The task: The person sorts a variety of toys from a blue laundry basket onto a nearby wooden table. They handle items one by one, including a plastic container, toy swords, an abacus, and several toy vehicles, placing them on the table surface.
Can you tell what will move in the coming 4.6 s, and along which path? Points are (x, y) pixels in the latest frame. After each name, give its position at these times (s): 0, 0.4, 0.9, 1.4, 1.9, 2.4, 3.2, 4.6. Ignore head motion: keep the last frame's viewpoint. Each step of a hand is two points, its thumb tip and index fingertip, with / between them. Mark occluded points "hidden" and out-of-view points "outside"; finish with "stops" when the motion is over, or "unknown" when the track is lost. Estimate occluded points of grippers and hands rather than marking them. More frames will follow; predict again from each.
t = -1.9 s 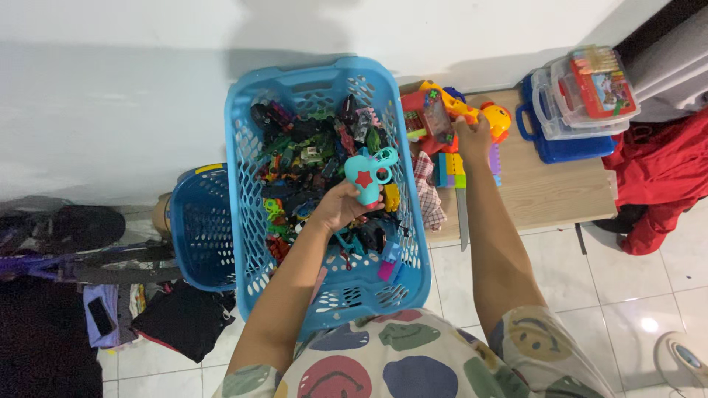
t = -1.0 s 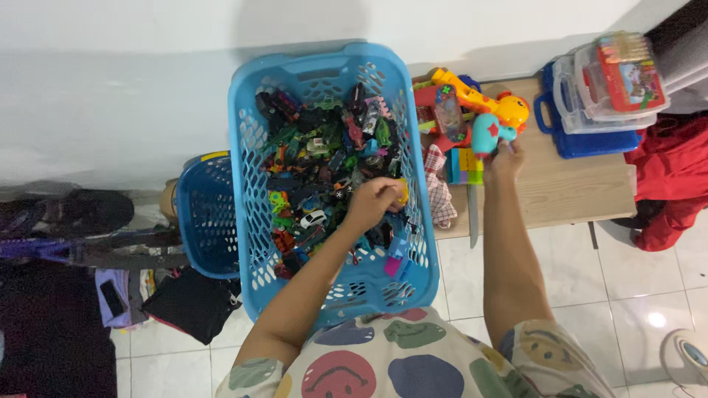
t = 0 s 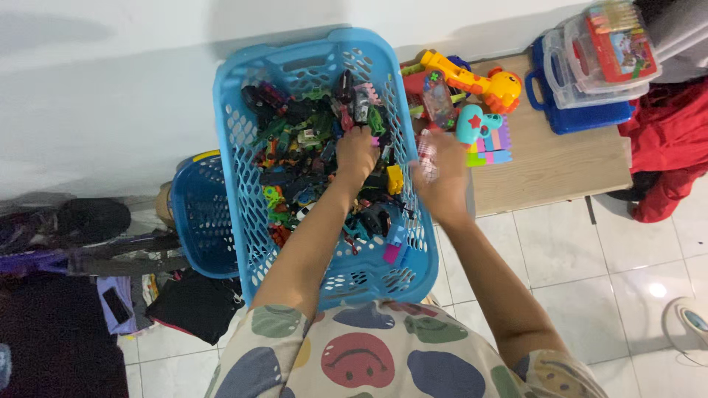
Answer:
teal toy gun with red star: (477, 124) (477, 124) (477, 124) (477, 124) (477, 124) (477, 124) (477, 134) (464, 141)
yellow building block: (395, 179) (389, 183) (382, 187) (454, 154) (501, 87) (462, 105) stops
small pink and light blue block: (374, 140) (366, 155) (360, 158) (431, 164) (488, 100) (481, 103) stops
long pink building block: (367, 93) (367, 93) (367, 93) (367, 93) (367, 93) (367, 93) (366, 114) (438, 69)
left hand: (376, 149)/(368, 135) (363, 164)/(361, 163) (359, 162)/(355, 160) (415, 179)/(409, 164) (385, 173)/(384, 171) (363, 144)/(361, 130) (361, 131)/(348, 114) (304, 193)/(290, 170)
right hand: (419, 168)/(426, 145) (383, 179)/(387, 175) (386, 201)/(393, 179) (473, 150)/(447, 141) (504, 94)/(496, 101) (467, 105)/(488, 87) (482, 148)/(492, 136) (442, 74)/(449, 60)

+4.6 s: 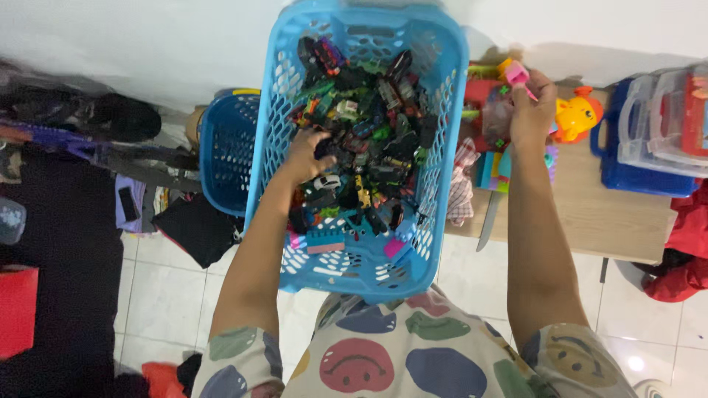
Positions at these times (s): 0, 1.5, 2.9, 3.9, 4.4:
teal and salmon building block: (325, 241) (358, 247) (435, 164) (508, 187) (531, 180)
magenta and blue building block: (397, 243) hidden (417, 320) (547, 167) (560, 155)
left hand: (332, 161)/(325, 134) (349, 255)/(354, 234) (418, 158)/(429, 149) (495, 194)/(493, 181) (507, 196)/(509, 170)
right hand: (518, 84)/(531, 71) (420, 264)/(415, 237) (378, 317)/(367, 311) (569, 162)/(563, 162) (520, 188)/(518, 182)

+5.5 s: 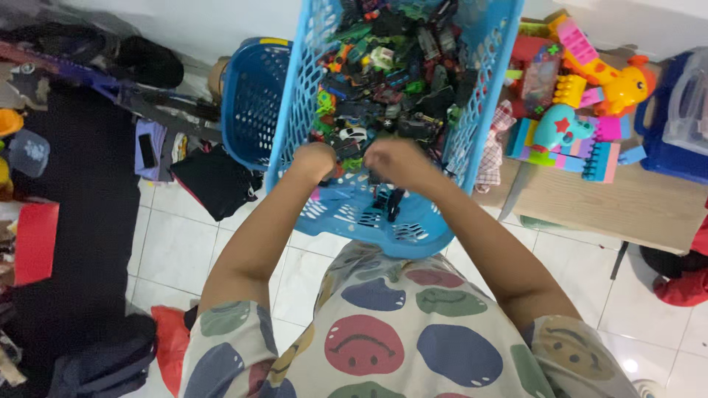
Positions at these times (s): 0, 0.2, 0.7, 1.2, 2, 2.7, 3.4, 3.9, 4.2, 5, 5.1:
long light blue block with pink end: (329, 196) (329, 196) (347, 200) (429, 138) (607, 143) (594, 143) stops
pink and green cone-shaped toy: hidden hidden hidden (393, 166) (393, 166) (393, 166) (396, 165) (399, 163) (557, 112) (583, 135) (583, 135)
black and green plastic toy bundle: hidden hidden hidden hidden hidden (358, 133) (340, 138) (355, 140) (377, 133) (571, 158) (561, 165)
left hand: (325, 164)/(327, 160) (310, 158)/(311, 158) (339, 177)/(347, 165) (350, 178)/(357, 177) (384, 164)/(391, 138) (365, 148)/(370, 132) (347, 151)/(349, 142) (339, 116)/(353, 122) (337, 101)/(363, 105) (506, 218)/(546, 176) (493, 218)/(522, 194)
right hand: (368, 164)/(368, 160) (343, 212)/(337, 202) (375, 207)/(380, 196) (451, 164)/(444, 148) (587, 158)/(588, 159) (419, 137)/(421, 133) (389, 181)/(388, 167) (401, 180)/(395, 153) (541, 112)/(546, 110) (546, 167)/(521, 158) (538, 171)/(527, 163)

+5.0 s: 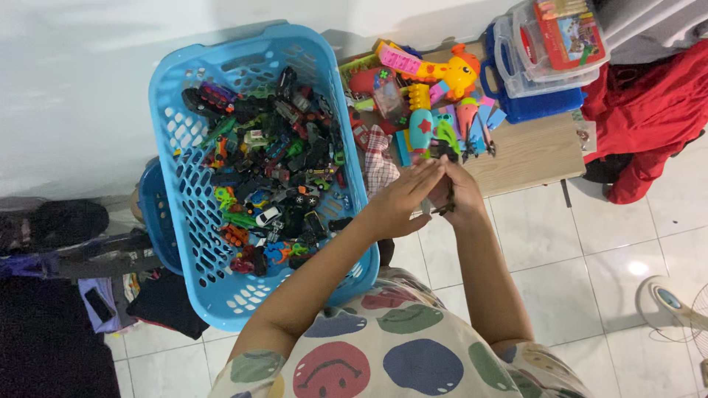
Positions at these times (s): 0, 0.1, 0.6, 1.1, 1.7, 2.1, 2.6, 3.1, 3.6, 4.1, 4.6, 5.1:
black and green plastic toy bundle: (445, 149) (451, 153) (374, 115) stops
pink and yellow building block: hidden hidden hidden hidden hidden hidden hidden hidden (416, 103) (421, 96) (420, 83) (420, 83)
left hand: (429, 216)/(441, 169) (422, 220)/(434, 189) (413, 212)/(409, 211) (327, 171)/(318, 150) (360, 231)/(355, 217) (350, 243)/(351, 228) (253, 196)/(252, 183) (249, 192)/(250, 173) (260, 187)/(243, 177) (257, 174)/(263, 190) (257, 166)/(249, 162) (269, 166)/(253, 146)
right hand: (446, 156)/(425, 156) (445, 161)/(434, 156) (374, 140)/(389, 132) (390, 145)/(404, 123) (349, 147)/(344, 135) (332, 152)/(339, 149) (338, 168)/(343, 152) (336, 190)/(340, 166) (421, 106)/(420, 101) (413, 108)/(426, 89) (352, 154)/(347, 127) (351, 158)/(344, 134)

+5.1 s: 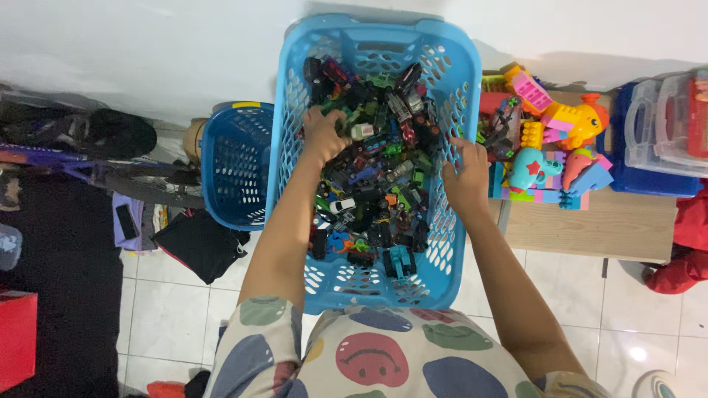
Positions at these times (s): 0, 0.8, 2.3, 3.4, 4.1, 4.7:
green toy dinosaur: (333, 109) (333, 109) (563, 124) (562, 149) stops
long bright green toy: hidden hidden hidden (322, 203) (469, 136) (536, 112)
orange, blue and green toy: (308, 164) (308, 164) (308, 164) (308, 164) (308, 164) (329, 158)
left hand: (351, 142)/(343, 118) (376, 169)/(378, 151) (319, 157)/(318, 146) (309, 190)/(311, 185) (352, 158)/(349, 152) (307, 160)/(305, 142)
right hand: (447, 166)/(453, 141) (448, 164)/(455, 141) (540, 153)/(562, 130) (515, 149)/(529, 130) (455, 152)/(457, 143) (513, 142)/(530, 129)

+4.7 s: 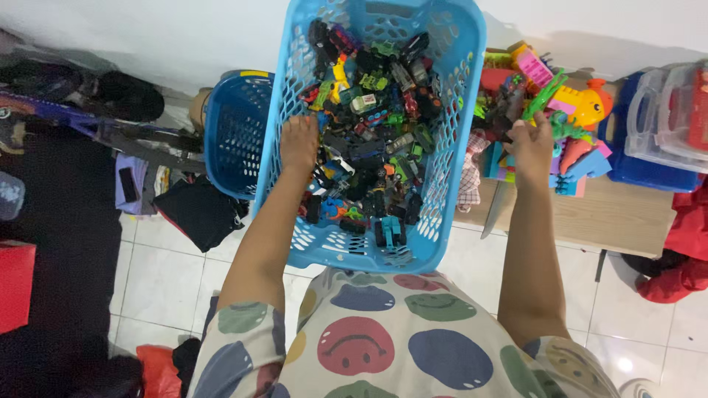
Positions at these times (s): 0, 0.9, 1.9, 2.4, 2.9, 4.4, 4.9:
orange, blue and green toy: (334, 121) (376, 110) (603, 161) (584, 119) (590, 121) (602, 109) (602, 109)
large yellow plastic toy: (337, 75) (337, 75) (337, 75) (341, 83) (334, 95) (568, 94) (583, 102)
left hand: (311, 133)/(310, 114) (352, 133)/(355, 99) (319, 138)/(324, 134) (314, 120)/(320, 122) (315, 125)/(314, 127) (389, 119)/(394, 113) (308, 116)/(305, 106)
right hand: (518, 125)/(535, 113) (413, 141)/(411, 119) (590, 162)/(600, 159) (574, 141)/(599, 131) (565, 139)/(619, 121) (570, 132)/(567, 115) (581, 119)/(556, 114)

